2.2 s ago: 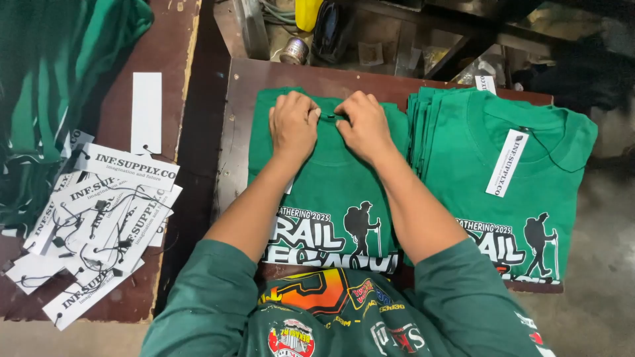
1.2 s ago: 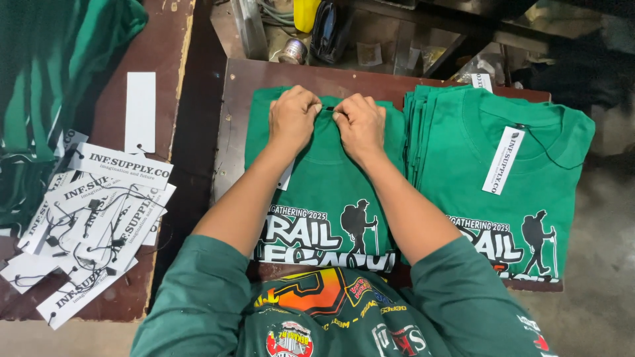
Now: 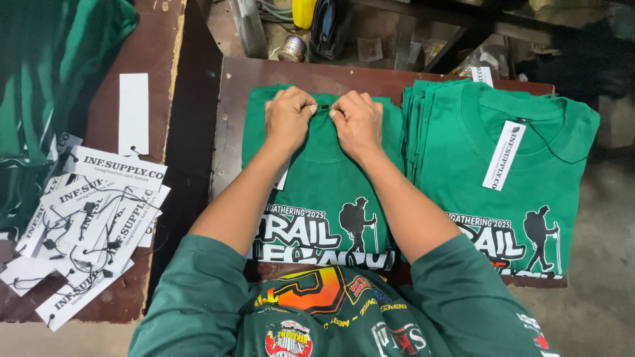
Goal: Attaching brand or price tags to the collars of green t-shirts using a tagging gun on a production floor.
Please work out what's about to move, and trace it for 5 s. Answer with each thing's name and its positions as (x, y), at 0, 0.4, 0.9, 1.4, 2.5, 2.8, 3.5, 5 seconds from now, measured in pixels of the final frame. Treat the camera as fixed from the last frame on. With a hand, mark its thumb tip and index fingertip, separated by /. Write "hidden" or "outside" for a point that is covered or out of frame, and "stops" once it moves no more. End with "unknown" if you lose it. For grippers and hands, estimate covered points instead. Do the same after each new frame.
white hang tag with black string: (282, 179) (282, 179) (282, 179) (282, 179) (285, 160) (284, 162) (284, 166) (284, 172)
left hand: (315, 108)/(315, 110) (316, 108)/(315, 111) (315, 108)/(315, 110) (317, 108)/(316, 109) (312, 97)/(316, 96) (313, 107)/(311, 105) stops

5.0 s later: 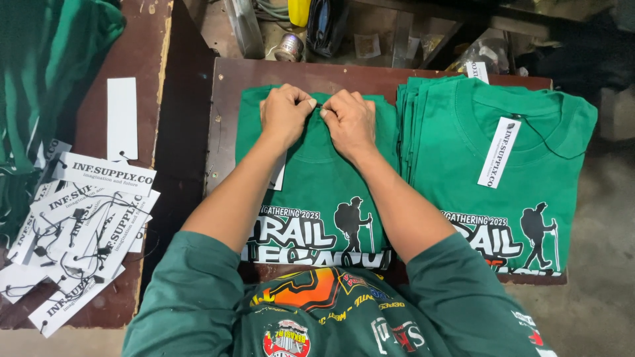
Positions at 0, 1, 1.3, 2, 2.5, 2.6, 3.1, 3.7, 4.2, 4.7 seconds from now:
white hang tag with black string: (278, 174) (280, 167) (317, 135) (312, 113) (300, 104) stops
left hand: (312, 104)/(309, 106) (309, 98)/(311, 98) (309, 97)/(315, 94) (314, 96)/(307, 87) (343, 147)/(333, 134) (349, 183)/(340, 165) (347, 234)/(340, 207) (356, 259)/(363, 236) (336, 227)/(340, 217) (335, 235)/(336, 231)
right hand: (322, 113)/(326, 114) (334, 100)/(335, 104) (374, 98)/(382, 99) (404, 122)/(406, 130) (401, 123)/(403, 132) (402, 125)/(403, 132) (402, 127)/(402, 138) (416, 146)/(416, 139) (388, 191)/(394, 164) (402, 177)/(413, 154)

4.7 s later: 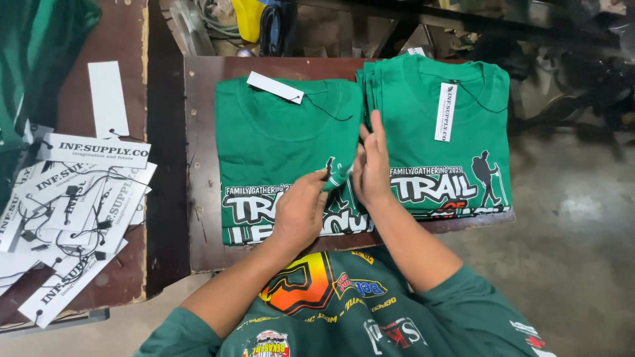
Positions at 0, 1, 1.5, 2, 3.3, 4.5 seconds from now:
folded green printed t-shirt: (292, 162) (291, 160) (292, 160) (293, 160) (374, 117) (444, 139)
white hang tag with black string: (275, 87) (275, 87) (275, 87) (275, 87) (345, 59) (440, 79)
left hand: (326, 189)/(326, 186) (333, 204)/(336, 185) (293, 219)/(301, 184) (263, 218)/(275, 189) (310, 199)/(334, 162) (461, 107)/(448, 70)
right hand: (374, 136)/(379, 119) (329, 135)/(337, 109) (333, 136)/(337, 112) (331, 134)/(337, 111) (415, 88)/(420, 50) (475, 109)/(493, 80)

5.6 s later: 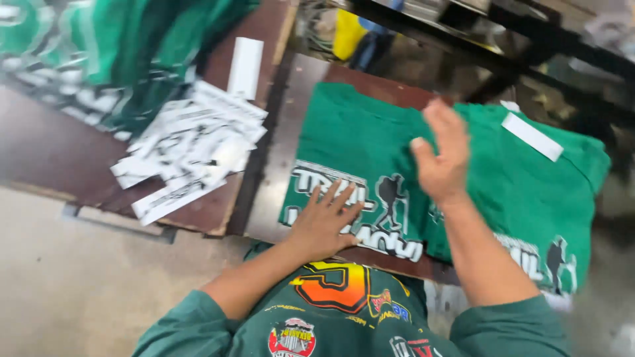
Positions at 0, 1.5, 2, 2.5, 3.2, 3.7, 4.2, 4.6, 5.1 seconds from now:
white hang tag with black string: (245, 68) (310, 99) (393, 176) (377, 199) (373, 206) (392, 195) (399, 193) stops
left hand: (361, 243)/(363, 204) (230, 170)/(230, 140) (319, 192)/(319, 183) (307, 163)/(306, 161) (304, 163)/(306, 165) (352, 196)/(350, 199) (354, 185)/(361, 179) stops
right hand: (417, 140)/(426, 113) (306, 92)/(309, 81) (366, 195)/(366, 180) (371, 206)/(373, 183) (368, 203)/(372, 190) (353, 200)/(352, 194) (362, 189)/(360, 191) (358, 187)/(359, 190) (351, 191)/(353, 193)

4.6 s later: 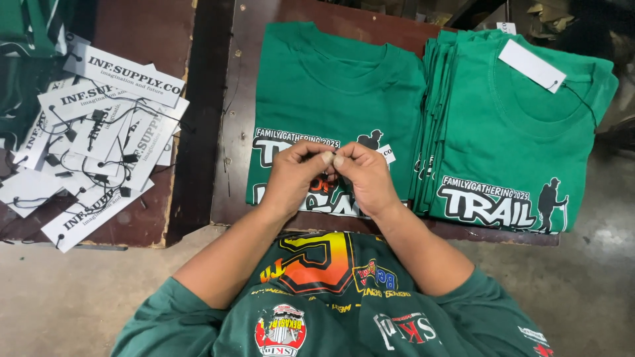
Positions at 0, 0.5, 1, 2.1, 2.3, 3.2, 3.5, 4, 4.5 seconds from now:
white hang tag with black string: (381, 156) (381, 156) (331, 147) (314, 139) (315, 138) (313, 143) stops
folded green printed t-shirt: (335, 122) (335, 122) (335, 122) (333, 135) (334, 129) (340, 128) stops
left hand: (332, 158)/(336, 149) (327, 157)/(332, 152) (253, 107)/(254, 110) (338, 81)/(336, 95) (341, 81)/(336, 93) (327, 81)/(327, 72) (332, 87)/(328, 76) (335, 90)/(338, 84) (334, 56)/(332, 55)
right hand: (332, 158)/(334, 161) (324, 164)/(327, 165) (340, 178)/(335, 152) (357, 45)/(367, 44) (359, 39)/(366, 30) (347, 85)/(342, 73) (334, 91)/(332, 85) (342, 88)/(344, 90) (364, 63)/(363, 54)

